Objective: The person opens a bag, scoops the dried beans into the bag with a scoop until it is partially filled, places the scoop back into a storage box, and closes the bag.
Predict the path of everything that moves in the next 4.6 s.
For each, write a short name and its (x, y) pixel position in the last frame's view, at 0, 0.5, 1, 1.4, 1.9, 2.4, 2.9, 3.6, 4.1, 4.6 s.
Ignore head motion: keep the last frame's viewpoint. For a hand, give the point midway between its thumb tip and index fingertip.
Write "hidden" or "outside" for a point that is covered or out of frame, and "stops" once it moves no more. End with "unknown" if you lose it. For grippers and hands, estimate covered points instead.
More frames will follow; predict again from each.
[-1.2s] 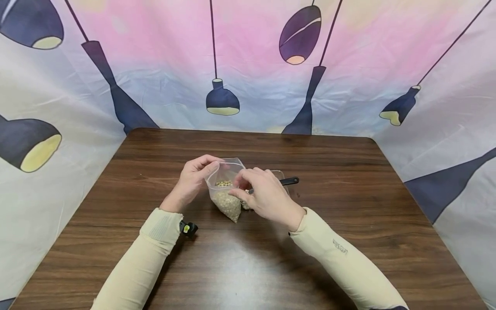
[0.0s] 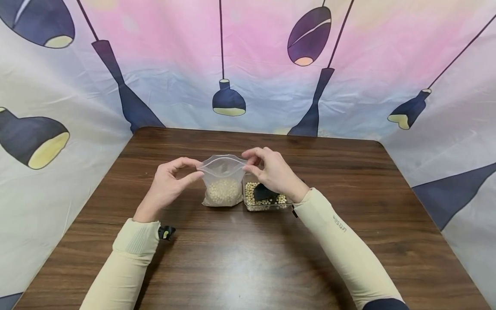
left hand: (195, 170) (195, 171) (195, 170) (201, 171) (201, 172) (209, 171) (211, 172) (212, 170) (210, 173) (201, 175)
right hand: (236, 164) (238, 169) (238, 168) (232, 169) (233, 170) (226, 170) (222, 171) (216, 168) stops

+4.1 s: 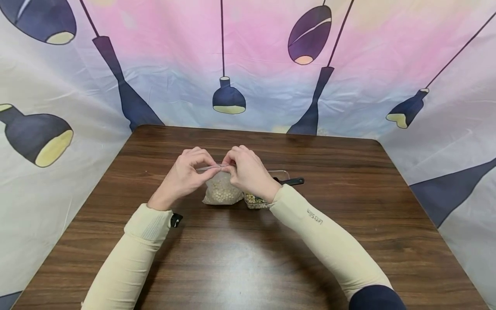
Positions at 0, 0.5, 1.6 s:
left hand: (211, 171) (203, 172) (201, 168)
right hand: (217, 170) (219, 169) (238, 168)

